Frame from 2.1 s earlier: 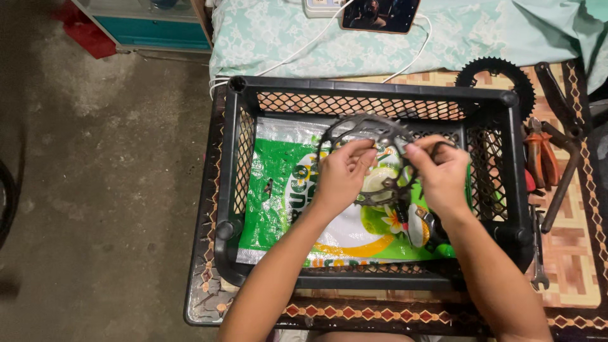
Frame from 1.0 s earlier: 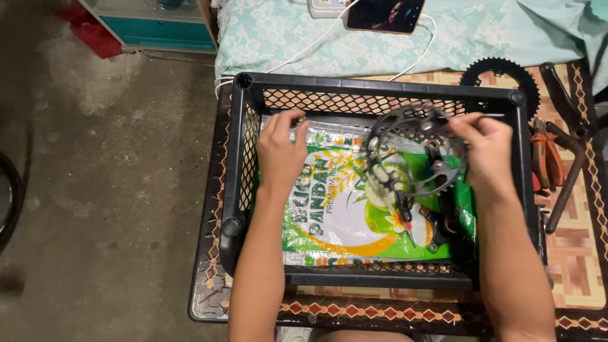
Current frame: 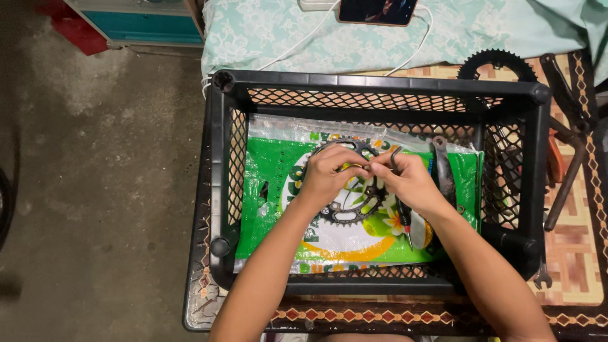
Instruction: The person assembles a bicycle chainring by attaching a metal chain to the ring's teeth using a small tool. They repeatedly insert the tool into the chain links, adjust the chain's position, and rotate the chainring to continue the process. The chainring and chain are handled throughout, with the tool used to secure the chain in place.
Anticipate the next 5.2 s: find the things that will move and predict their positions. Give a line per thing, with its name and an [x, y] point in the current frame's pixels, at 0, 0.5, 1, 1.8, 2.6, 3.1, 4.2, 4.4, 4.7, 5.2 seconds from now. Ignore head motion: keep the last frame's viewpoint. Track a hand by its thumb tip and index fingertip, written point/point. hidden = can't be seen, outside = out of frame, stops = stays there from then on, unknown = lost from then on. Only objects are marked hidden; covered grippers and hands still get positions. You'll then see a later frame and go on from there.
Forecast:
dark metal chainring: [346, 182] [346, 182] [346, 182] [346, 182] [346, 182] [346, 182] [346, 182] [346, 182] [346, 182] [353, 197]
black hex key: [394, 157] [394, 158] [402, 158] [407, 157] [405, 159] [399, 161] [395, 160] [393, 160] [378, 167] [363, 165]
small chainring bolt: [368, 167] [369, 168] [377, 168] [380, 162] [370, 161] [367, 162] [365, 165] [364, 165] [356, 181] hidden
left hand: [365, 172]/[362, 162] [367, 172]/[363, 168] [380, 178]/[366, 170] [375, 172]/[372, 158] [367, 161]/[359, 166] [365, 160]/[359, 167] [364, 156]/[360, 179] [362, 161]/[350, 178] [304, 153]/[301, 162] [316, 150]/[317, 160]
right hand: [375, 166]/[368, 169] [373, 167]/[371, 172] [382, 168]/[380, 171] [386, 162]/[383, 165] [373, 171]/[374, 163] [371, 171]/[372, 161] [368, 171]/[368, 163] [367, 174]/[367, 164] [361, 183]/[364, 176] [350, 172]/[345, 178]

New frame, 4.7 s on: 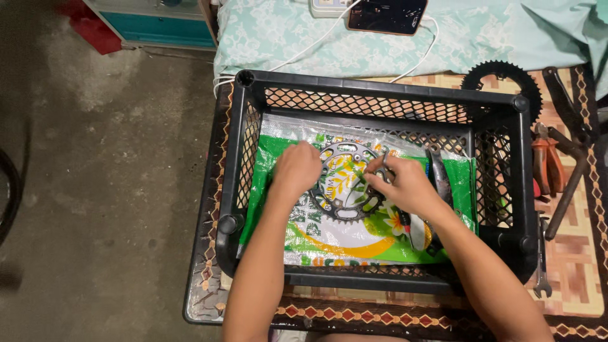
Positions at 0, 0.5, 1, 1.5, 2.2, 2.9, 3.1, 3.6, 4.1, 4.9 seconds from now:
dark metal chainring: [347, 181] [359, 191] [361, 176] [368, 164] [370, 160] [370, 161] [373, 164] stops
black hex key: [385, 162] [370, 160] [381, 154] [394, 145] [398, 142] [394, 146] [395, 148] [399, 147] [393, 150] [385, 162]
small chainring bolt: [363, 176] hidden hidden hidden hidden hidden [368, 150] [369, 148] hidden hidden
left hand: [313, 148]/[309, 157] [325, 144]/[324, 155] [320, 140]/[318, 148] [349, 158]/[357, 155] [348, 152]/[354, 146] [354, 149]/[355, 150] [354, 147]/[359, 149] [358, 144]/[361, 149] [361, 146]/[361, 157] [366, 148]/[362, 152]
right hand: [367, 177]/[371, 171] [357, 167]/[352, 173] [372, 156]/[362, 159] [387, 146]/[380, 146] [390, 142]/[385, 140] [374, 150]/[367, 145] [370, 156]/[370, 149] [373, 154]/[375, 146] [372, 154]/[375, 145] [375, 158]/[376, 150]

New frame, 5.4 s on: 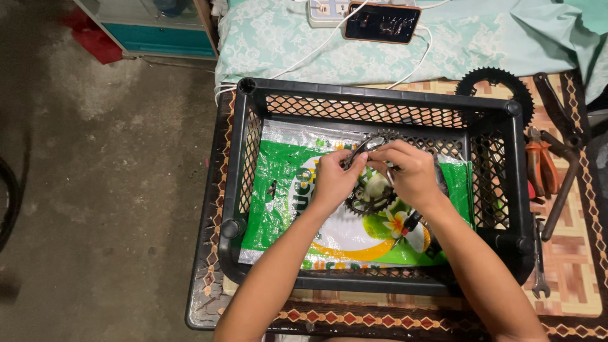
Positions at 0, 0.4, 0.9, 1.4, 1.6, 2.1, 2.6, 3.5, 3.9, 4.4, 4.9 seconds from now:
black hex key: [389, 174] [390, 169] [400, 144] [388, 149] [391, 147] [394, 146] [383, 152] [376, 158] [374, 161] stops
left hand: [366, 156]/[362, 163] [368, 159]/[364, 161] [358, 155]/[355, 162] [358, 158]/[356, 160] [358, 158]/[356, 161] [356, 152]/[356, 162] stops
right hand: [372, 163]/[373, 155] [371, 165]/[372, 152] [403, 149]/[396, 145] [391, 152]/[393, 144] [394, 148]/[395, 141] [398, 149]/[399, 141] [389, 153]/[390, 146] [362, 160]/[368, 152] [363, 162]/[365, 154] [366, 162]/[368, 151] [363, 163]/[360, 154]

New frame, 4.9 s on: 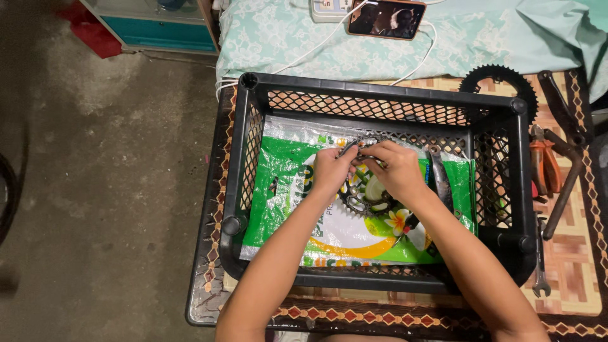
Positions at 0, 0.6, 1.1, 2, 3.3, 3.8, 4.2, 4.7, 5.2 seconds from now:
black hex key: [374, 159] [369, 159] [375, 161] [377, 159] [366, 161] [367, 162] [367, 162] [385, 148] [393, 144]
right hand: [365, 160]/[363, 151] [367, 163]/[363, 153] [368, 164]/[367, 154] [370, 163]/[369, 153] [375, 166]/[366, 155] [375, 164]/[367, 154] [374, 166]/[367, 155] [392, 149]/[391, 138] [398, 142]/[399, 135]

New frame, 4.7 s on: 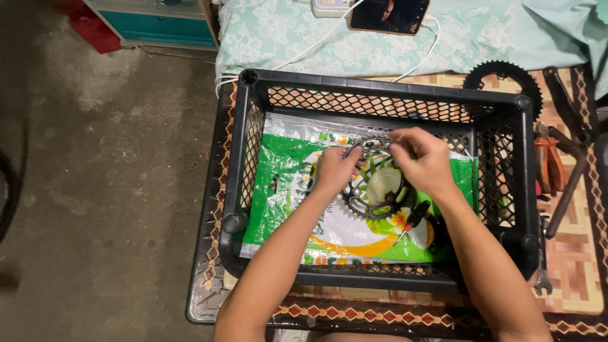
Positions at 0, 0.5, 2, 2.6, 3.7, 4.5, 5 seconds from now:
black hex key: [386, 145] [394, 141] [382, 147] [384, 150] [396, 156] [384, 150] [385, 148]
right hand: [393, 147]/[392, 136] [399, 140]/[401, 132] [388, 149]/[383, 140] [382, 150]/[384, 145] [373, 156]/[383, 151] [373, 159]/[371, 149] [367, 156]/[375, 152]

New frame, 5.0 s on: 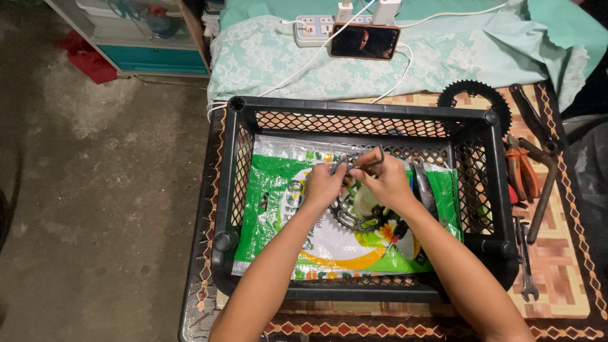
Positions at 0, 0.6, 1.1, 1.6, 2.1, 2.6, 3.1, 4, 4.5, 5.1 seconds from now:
right hand: [354, 171]/[361, 167] [352, 172]/[359, 166] [357, 170]/[364, 170] [364, 171]/[360, 167] [361, 173]/[359, 168] [354, 178]/[361, 167] [351, 170]/[366, 170] [363, 168]/[361, 165] [366, 168]/[361, 162] [361, 166]/[365, 163]

